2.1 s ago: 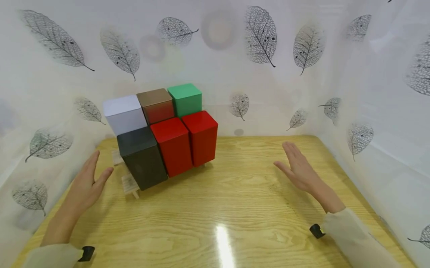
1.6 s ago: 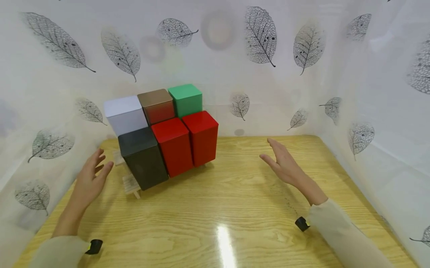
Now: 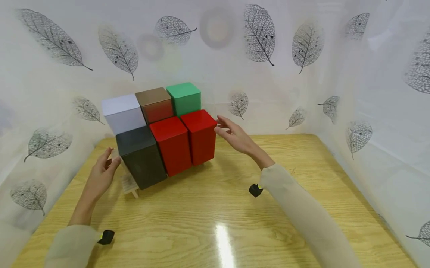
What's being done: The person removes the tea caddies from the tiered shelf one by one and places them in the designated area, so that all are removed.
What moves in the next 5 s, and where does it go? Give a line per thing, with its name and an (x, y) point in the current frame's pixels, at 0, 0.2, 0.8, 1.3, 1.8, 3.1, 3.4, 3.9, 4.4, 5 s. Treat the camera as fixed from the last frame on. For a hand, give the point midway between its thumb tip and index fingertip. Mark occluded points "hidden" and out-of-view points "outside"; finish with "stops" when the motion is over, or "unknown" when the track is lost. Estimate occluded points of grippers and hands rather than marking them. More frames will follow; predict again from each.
red tea caddy: (201, 136) (201, 136) (201, 137) (201, 136) (202, 138) (236, 134) (243, 133) (240, 134) (234, 135) (231, 137)
right hand: (215, 121) (212, 117) (205, 116) (204, 117) (206, 119) (243, 117) (250, 117) (246, 118) (240, 120) (237, 122)

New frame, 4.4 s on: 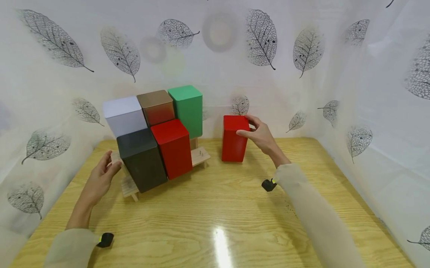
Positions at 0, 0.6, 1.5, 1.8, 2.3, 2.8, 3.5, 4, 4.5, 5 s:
right hand: (241, 123) (238, 125) (241, 124) (244, 124) (253, 118) (247, 118) (214, 128) (191, 133) (182, 128) (179, 130)

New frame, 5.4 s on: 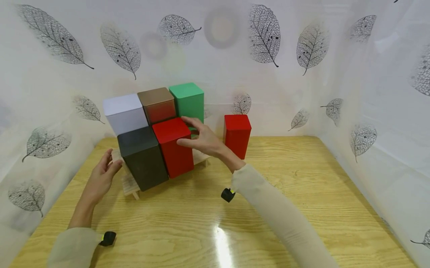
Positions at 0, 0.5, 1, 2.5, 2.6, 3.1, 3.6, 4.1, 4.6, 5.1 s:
red tea caddy: (175, 147) (175, 148) (178, 149) (231, 159) (236, 159) (261, 156) (279, 151) (283, 144) (274, 137) (265, 134)
right hand: (179, 128) (181, 129) (185, 130) (239, 142) (245, 142) (272, 140) (293, 135) (296, 129) (286, 122) (275, 119)

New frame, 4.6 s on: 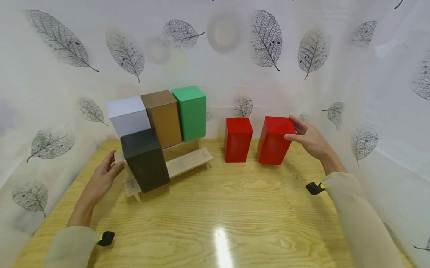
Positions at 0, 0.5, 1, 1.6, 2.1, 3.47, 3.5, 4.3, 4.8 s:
red tea caddy: (275, 140) (267, 137) (264, 138) stops
right hand: (287, 125) (276, 123) (273, 123) (271, 125) (270, 125) (282, 116) (281, 116) (242, 136) (215, 145)

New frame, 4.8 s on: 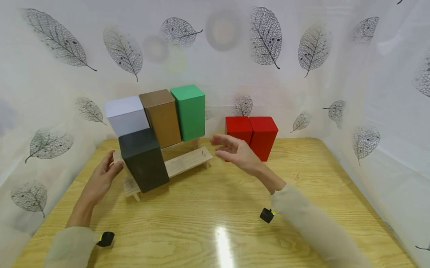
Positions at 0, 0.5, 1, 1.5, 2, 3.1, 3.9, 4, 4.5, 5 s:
black tea caddy: (144, 159) (144, 159) (144, 159) (144, 159) (144, 159) (143, 162) (161, 167) (165, 166) (186, 164) (212, 162)
right hand: (214, 145) (186, 147) (171, 144) (163, 145) (153, 143) (149, 145) (166, 149) (171, 149) (192, 146) (219, 145)

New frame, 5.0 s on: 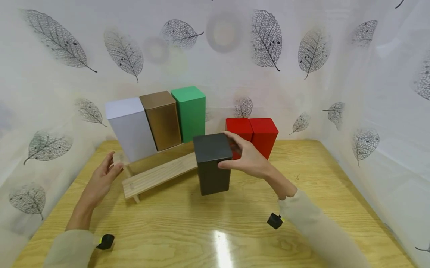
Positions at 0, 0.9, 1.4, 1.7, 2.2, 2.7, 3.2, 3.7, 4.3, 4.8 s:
black tea caddy: (213, 164) (243, 163) (245, 163) (244, 161) (242, 159) stops
right hand: (220, 147) (250, 149) (252, 149) (252, 149) (252, 147) (251, 146) (251, 147) (255, 140) (248, 131) (226, 116)

